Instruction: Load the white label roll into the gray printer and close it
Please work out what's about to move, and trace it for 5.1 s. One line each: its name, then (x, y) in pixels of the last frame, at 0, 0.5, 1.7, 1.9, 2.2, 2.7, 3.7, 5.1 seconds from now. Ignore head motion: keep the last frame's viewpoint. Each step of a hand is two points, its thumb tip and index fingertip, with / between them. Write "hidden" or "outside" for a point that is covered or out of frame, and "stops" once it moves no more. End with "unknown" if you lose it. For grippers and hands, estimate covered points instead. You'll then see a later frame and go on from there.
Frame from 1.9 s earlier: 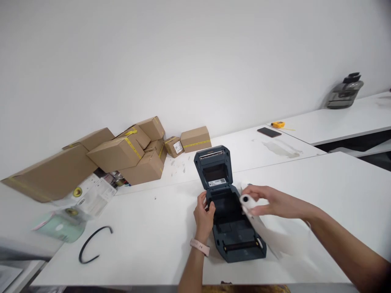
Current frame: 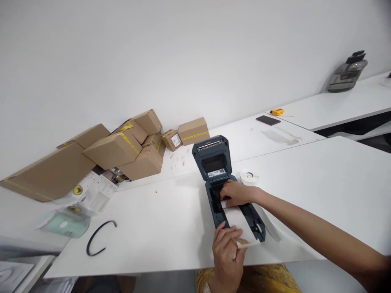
gray label printer: (227, 197) (227, 197) (231, 208) (232, 208) (233, 209) (232, 206) (230, 206) (227, 201)
left hand: (240, 243)/(247, 245) (238, 257)/(252, 256) (226, 244)/(211, 224) (225, 222)/(210, 211) (226, 225)/(209, 212) (233, 248)/(249, 271) (212, 233)/(207, 220) (216, 190)/(207, 182)
right hand: (229, 205)/(224, 204) (220, 165)/(216, 167) (250, 216)/(251, 200) (251, 216)/(252, 201) (252, 217)/(254, 200) (263, 234)/(245, 218) (241, 231)/(233, 217) (231, 150)/(226, 149)

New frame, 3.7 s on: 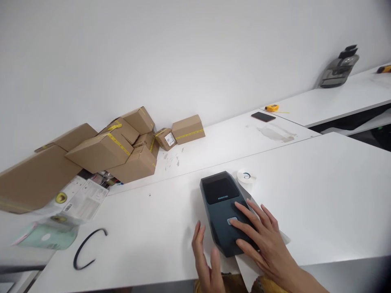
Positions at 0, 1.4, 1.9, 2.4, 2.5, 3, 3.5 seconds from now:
gray label printer: (227, 212) (224, 204) stops
small white paper roll with black core: hidden (226, 209) (225, 211) (277, 195) (272, 197) (260, 200) (260, 200)
left hand: (209, 245)/(203, 228) (212, 194)/(202, 185) (211, 195)/(203, 185) (212, 194)/(204, 185) (213, 194)/(204, 185) (213, 194)/(204, 185) (207, 196)/(200, 183)
right hand: (240, 240)/(231, 225) (228, 152)/(222, 151) (225, 210)/(224, 210) (279, 199)/(270, 189) (273, 202)/(267, 193) (265, 191)/(257, 186) (249, 186)/(240, 173)

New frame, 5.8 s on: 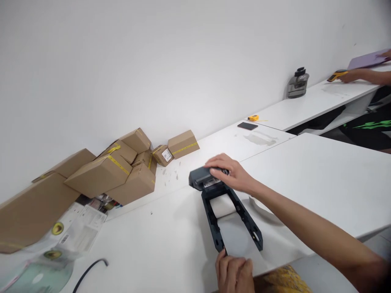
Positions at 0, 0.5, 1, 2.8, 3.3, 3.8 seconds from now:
gray label printer: (225, 208) (225, 216) stops
left hand: (241, 265)/(251, 264) (244, 272)/(254, 272) (227, 258)/(213, 242) unknown
right hand: (212, 170)/(204, 169) (249, 232)/(237, 227) (247, 228)/(249, 207) (239, 239)/(228, 227) (247, 237)/(238, 216) (247, 216)/(235, 199)

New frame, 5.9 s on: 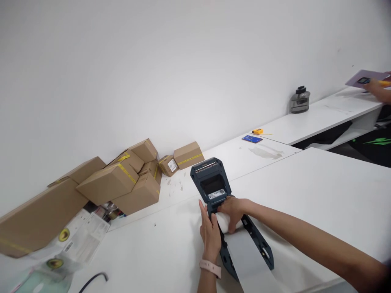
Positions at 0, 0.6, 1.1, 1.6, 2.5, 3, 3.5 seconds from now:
small white paper roll with black core: (260, 213) (260, 213) (260, 213) (261, 212) (242, 217) (232, 220) hidden
large white label roll: hidden (275, 189) (280, 196) stops
left hand: (210, 212)/(199, 202) (213, 211)/(200, 203) (214, 211)/(200, 203) (212, 214)/(203, 202) (212, 215)/(205, 203) (211, 215)/(205, 204) (217, 214)/(208, 204)

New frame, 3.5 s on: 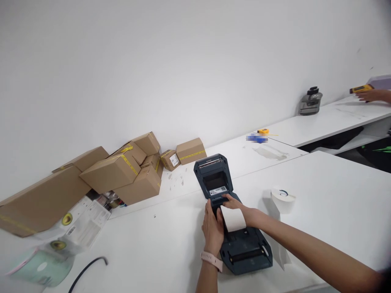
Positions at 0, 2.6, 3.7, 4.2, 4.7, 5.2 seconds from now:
gray label printer: (230, 216) (236, 230) (235, 228) (237, 232) (235, 228) (234, 225)
left hand: (218, 210)/(210, 199) (245, 280)/(236, 263) unknown

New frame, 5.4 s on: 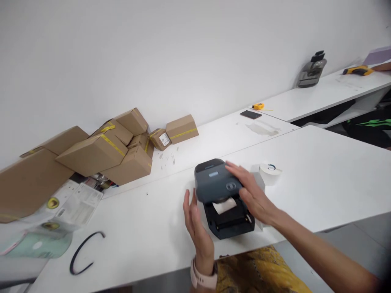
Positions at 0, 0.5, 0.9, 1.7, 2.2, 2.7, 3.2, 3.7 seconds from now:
gray label printer: (222, 198) (216, 189) (217, 191) (217, 191) (219, 190) (219, 189) (219, 190) (220, 193)
small white paper roll with black core: (224, 206) (224, 206) (224, 206) (253, 177) (270, 160) (239, 174) (241, 177) (241, 177)
left hand: (191, 204)/(186, 192) (207, 188)/(201, 181) (207, 192)/(200, 181) (208, 191)/(195, 177) (201, 188)/(195, 178) (202, 188)/(196, 178) (203, 188)/(194, 180) (205, 188)/(194, 180)
right hand: (239, 188)/(224, 168) (202, 120)/(201, 130) (207, 126)/(206, 126) unknown

